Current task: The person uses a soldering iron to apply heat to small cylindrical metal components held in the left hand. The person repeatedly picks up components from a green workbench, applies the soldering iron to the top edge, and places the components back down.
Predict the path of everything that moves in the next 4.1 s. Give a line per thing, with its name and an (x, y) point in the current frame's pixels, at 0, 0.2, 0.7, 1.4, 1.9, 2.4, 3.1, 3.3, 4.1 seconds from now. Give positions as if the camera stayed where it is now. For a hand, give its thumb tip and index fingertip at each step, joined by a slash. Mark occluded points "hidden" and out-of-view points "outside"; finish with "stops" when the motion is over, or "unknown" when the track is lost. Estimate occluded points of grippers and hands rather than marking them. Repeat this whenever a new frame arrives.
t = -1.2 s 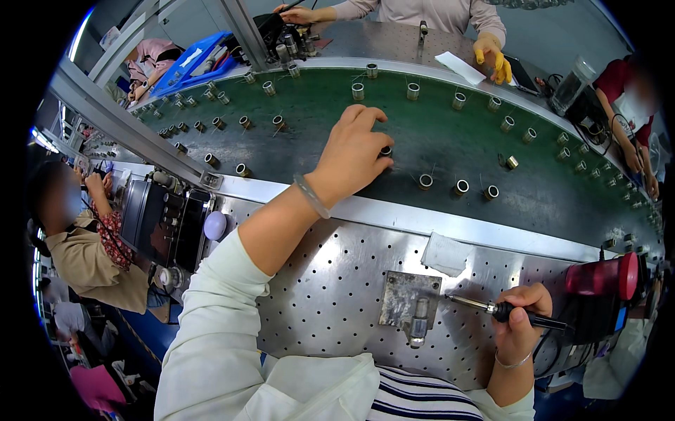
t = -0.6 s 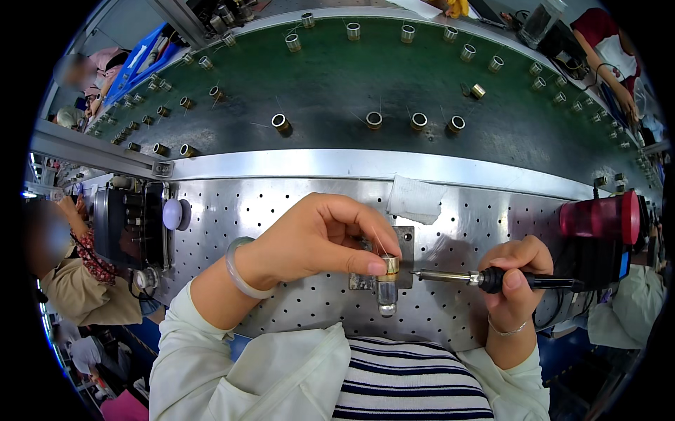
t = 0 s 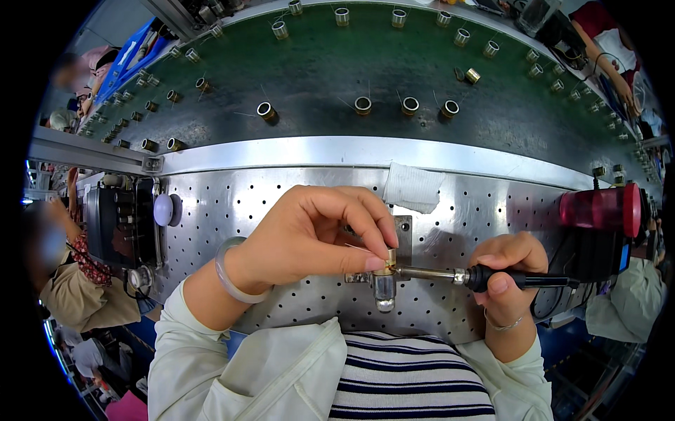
black-handled soldering iron: (482, 278) (481, 277) (484, 274) (490, 272) (494, 269) (497, 268) (494, 270) (495, 271) (518, 255)
small brass and silver cylinder with wire leads: (387, 261) (384, 264) (387, 264) (395, 262) (398, 261) (400, 256) (401, 255) (404, 256) (409, 249)
left hand: (377, 268)/(382, 255) (379, 261)/(383, 249) (388, 257)/(389, 245) (402, 258)/(404, 242) (405, 255)/(407, 241) (381, 266)/(411, 219) (394, 264)/(413, 206) (392, 271)/(400, 246) (407, 258)/(431, 201)
right hand: (485, 282)/(492, 265) (485, 280)/(493, 262) (489, 276)/(494, 258) (498, 270)/(499, 258) (503, 268)/(503, 255) (510, 264)/(505, 253) (500, 276)/(505, 256) (498, 281)/(506, 257) (539, 252)/(527, 243)

